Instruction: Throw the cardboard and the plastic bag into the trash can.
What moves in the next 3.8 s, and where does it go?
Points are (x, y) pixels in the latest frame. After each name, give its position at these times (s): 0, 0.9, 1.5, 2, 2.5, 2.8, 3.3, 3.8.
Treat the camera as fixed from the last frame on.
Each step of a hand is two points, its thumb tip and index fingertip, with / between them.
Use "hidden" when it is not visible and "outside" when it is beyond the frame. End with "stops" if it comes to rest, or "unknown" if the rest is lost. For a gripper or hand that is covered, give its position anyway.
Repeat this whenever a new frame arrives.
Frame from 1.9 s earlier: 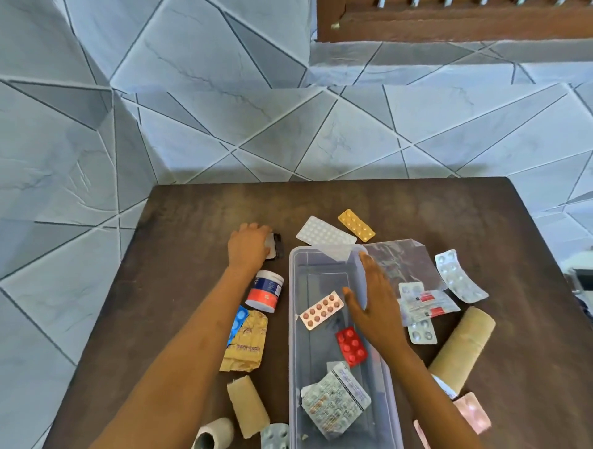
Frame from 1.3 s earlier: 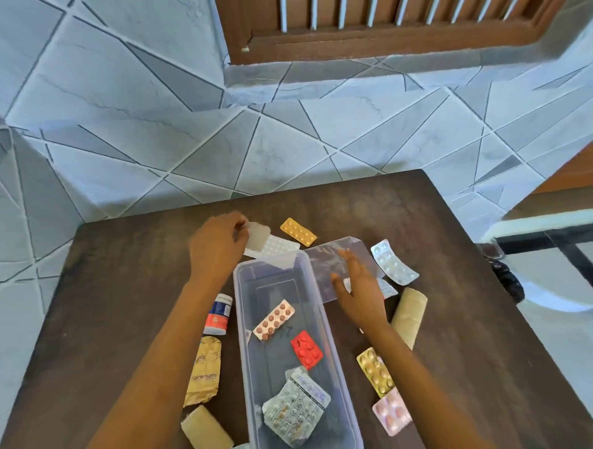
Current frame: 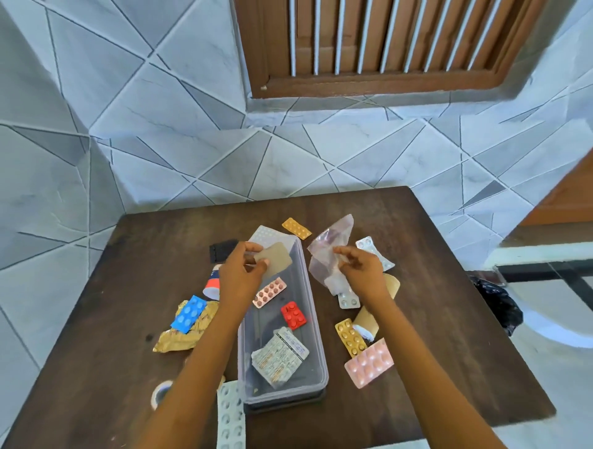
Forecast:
small cardboard piece: (273, 259) outside outside (505, 274) (459, 307) (463, 305) (463, 305) hidden
clear plastic bag: (330, 250) outside outside (530, 279) (478, 306) (482, 302) (482, 302) hidden
left hand: (265, 260)/(259, 249) outside (586, 287)/outside (509, 278)/(503, 278) (469, 314)/(456, 309) (476, 305)/(468, 300) (581, 252)/(552, 252) outside
right hand: (344, 260)/(335, 248) outside outside (542, 285)/(531, 281) (479, 311)/(473, 309) (493, 305)/(489, 301) outside/(590, 253) outside

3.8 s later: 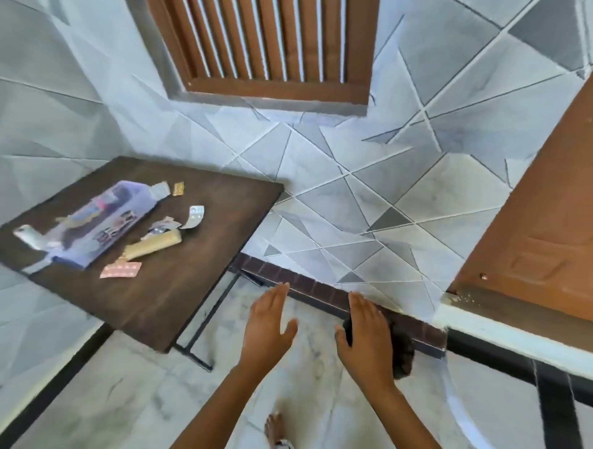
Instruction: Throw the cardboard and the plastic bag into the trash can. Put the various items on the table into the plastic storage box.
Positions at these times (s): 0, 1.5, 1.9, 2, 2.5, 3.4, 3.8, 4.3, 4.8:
cream bandage roll: (28, 236) (28, 236) (27, 236) (26, 236) (25, 237) (54, 232) (65, 231) (63, 250) (63, 244)
short tan bandage roll: hidden (52, 235) (52, 235) (52, 235) (46, 234) (68, 240) (68, 247) (73, 253) (73, 248)
left hand: (298, 315)/(286, 281) outside (10, 229)/(10, 215) (11, 230)/(12, 214) (17, 234)/(25, 223) (45, 233)/(57, 222) (61, 230)/(68, 216) (59, 242)/(78, 238) (37, 251)/(49, 242)
right hand: (337, 323)/(352, 294) (3, 256)/(21, 227) (12, 232)/(28, 213) (9, 228)/(22, 214) (39, 229)/(55, 227) (69, 236)/(80, 230) (74, 238)/(84, 235) (74, 248)/(88, 240) (75, 243)/(83, 237)

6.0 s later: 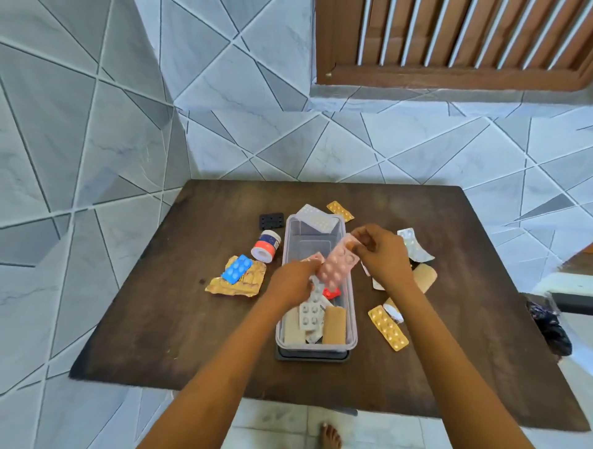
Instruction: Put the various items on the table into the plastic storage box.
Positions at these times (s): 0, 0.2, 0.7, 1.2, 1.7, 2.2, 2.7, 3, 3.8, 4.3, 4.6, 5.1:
large pink blister pack: (338, 262) (338, 269) (333, 291) stops
white jar with blue and red label: (266, 246) (266, 246) (266, 246) (273, 245) (306, 254) (309, 284) (305, 277) stops
long tan bandage roll: (417, 285) (417, 285) (417, 285) (417, 285) (417, 285) (417, 285) (416, 286) (393, 246) (334, 249) (332, 254) stops
left hand: (309, 279)/(319, 268) (313, 305)/(324, 288) (287, 264)/(285, 251) (274, 257)/(275, 225) (318, 258)/(312, 231) (332, 251)/(323, 246) (415, 309)/(404, 282) (385, 252)/(383, 236) (331, 264)/(337, 257) (241, 272)/(232, 255) (236, 279)/(225, 263) (229, 275)/(223, 266)
right hand: (351, 241)/(352, 235) (343, 242)/(342, 230) (325, 267)/(320, 253) (324, 252)/(338, 225) (338, 259)/(344, 235) (354, 260)/(359, 242) (427, 291)/(434, 273) (403, 252)/(420, 239) (344, 255)/(350, 239) (293, 250)/(293, 230) (250, 277)/(251, 247) (249, 275)/(256, 257)

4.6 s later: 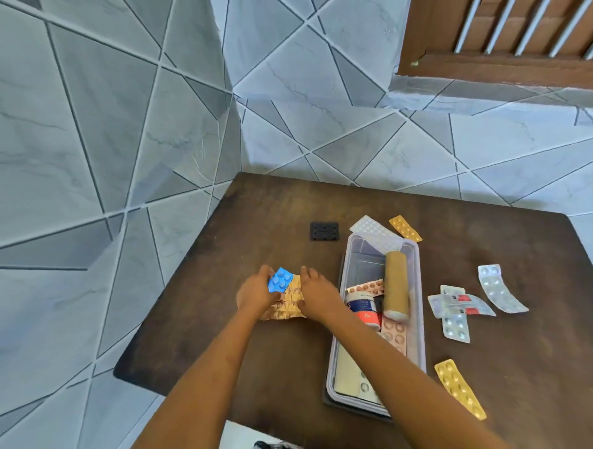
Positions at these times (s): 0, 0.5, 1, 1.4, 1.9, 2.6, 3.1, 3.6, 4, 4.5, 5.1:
blue blister pack: (281, 280) (276, 283) (322, 233) (338, 251) (345, 256) (354, 266) (359, 272) stops
crinkled gold foil pill strip: (285, 303) (285, 305) (372, 260) (369, 263) (375, 269) (385, 272) stops
silver blister pack with red print: (461, 305) (461, 305) (461, 305) (461, 305) (461, 305) (461, 305) (470, 309) (508, 320) (435, 265) (393, 320) (389, 322)
flat silver blister pack: (455, 318) (455, 318) (455, 318) (455, 318) (455, 318) (455, 318) (455, 318) (456, 318) (398, 237) (370, 257) (367, 262)
left hand: (282, 296)/(272, 276) (275, 291)/(269, 280) (322, 241)/(316, 233) (338, 257)/(335, 245) (350, 261)/(346, 242) (384, 262)/(383, 252) (447, 285)/(448, 280) (462, 302)/(463, 289) (382, 230)/(381, 223) (357, 276)/(358, 276) (359, 257)/(362, 256)
right hand: (299, 299)/(302, 264) (297, 296)/(305, 274) (393, 248)/(401, 238) (389, 252)/(390, 241) (372, 285)/(371, 269) (422, 293)/(427, 269) (501, 319)/(488, 306) (526, 331)/(521, 322) (447, 271)/(449, 269) (413, 315)/(406, 315) (403, 341)/(405, 325)

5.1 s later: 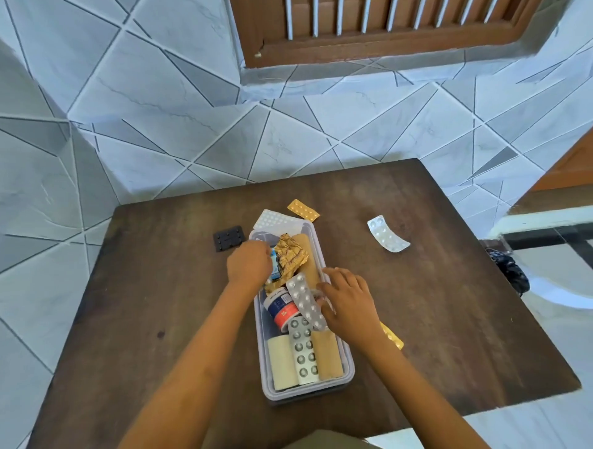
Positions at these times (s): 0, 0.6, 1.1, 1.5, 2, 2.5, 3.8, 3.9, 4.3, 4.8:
silver blister pack with red print: (306, 302) (308, 303) (319, 313) stops
flat silver blister pack: (272, 255) (270, 258) (259, 263) (259, 263) (259, 263) (259, 263) hidden hidden hidden hidden
black blister pack: (229, 238) (229, 238) (229, 238) (234, 235) (238, 238) (221, 237) (285, 327) (289, 343) (301, 360) (298, 357)
wide white blister pack: (277, 223) (277, 223) (277, 223) (272, 223) (275, 228) (293, 200) (275, 263) stops
gold blister pack: (392, 336) (392, 336) (392, 336) (392, 336) (392, 336) (392, 336) (392, 336) (392, 336) (392, 336) (372, 326)
left hand: (263, 253)/(267, 250) (263, 262)/(273, 253) (230, 250)/(239, 243) (228, 241)/(229, 231) (235, 248)/(226, 225) (219, 234)/(212, 225) (284, 327)/(286, 314) (286, 341)/(286, 322) (309, 339)/(288, 322) (357, 261)/(355, 263)
right hand: (323, 314)/(320, 298) (297, 304)/(298, 278) (294, 281)/(296, 268) (273, 211)/(276, 205) (274, 228)/(278, 205) (284, 188)/(297, 172) (320, 295)/(319, 264) (331, 314)/(328, 280) (344, 321)/(338, 292) (374, 337)/(386, 322)

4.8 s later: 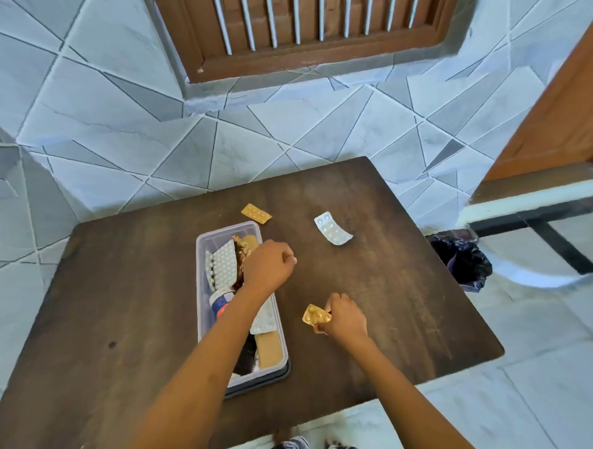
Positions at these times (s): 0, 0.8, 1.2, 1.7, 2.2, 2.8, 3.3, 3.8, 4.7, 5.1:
gold blister pack: (318, 317) (346, 275) (256, 257) (237, 262) (230, 264) stops
curved silver blister pack: (332, 229) (329, 239) (220, 234) (221, 262) (216, 258) (214, 268) stops
small orange blister pack: (256, 214) (256, 214) (256, 214) (256, 214) (256, 214) (256, 214) (260, 215) (235, 202) (253, 317) (258, 319)
left hand: (291, 255)/(291, 257) (312, 222)/(318, 221) (206, 217)/(210, 217) (209, 252)/(217, 249) (218, 278)/(211, 258) (210, 224)/(216, 217) (252, 217)/(260, 204) (226, 203)/(229, 206) (230, 312)/(242, 306) (210, 327)/(198, 323)
right hand: (317, 325)/(328, 311) (344, 266)/(347, 264) (257, 256)/(261, 250) (240, 255)/(239, 240) (232, 270)/(234, 253) (250, 224)/(252, 214) (249, 227)/(248, 215) (250, 230)/(252, 216) (266, 291)/(270, 272) (270, 309)/(266, 298)

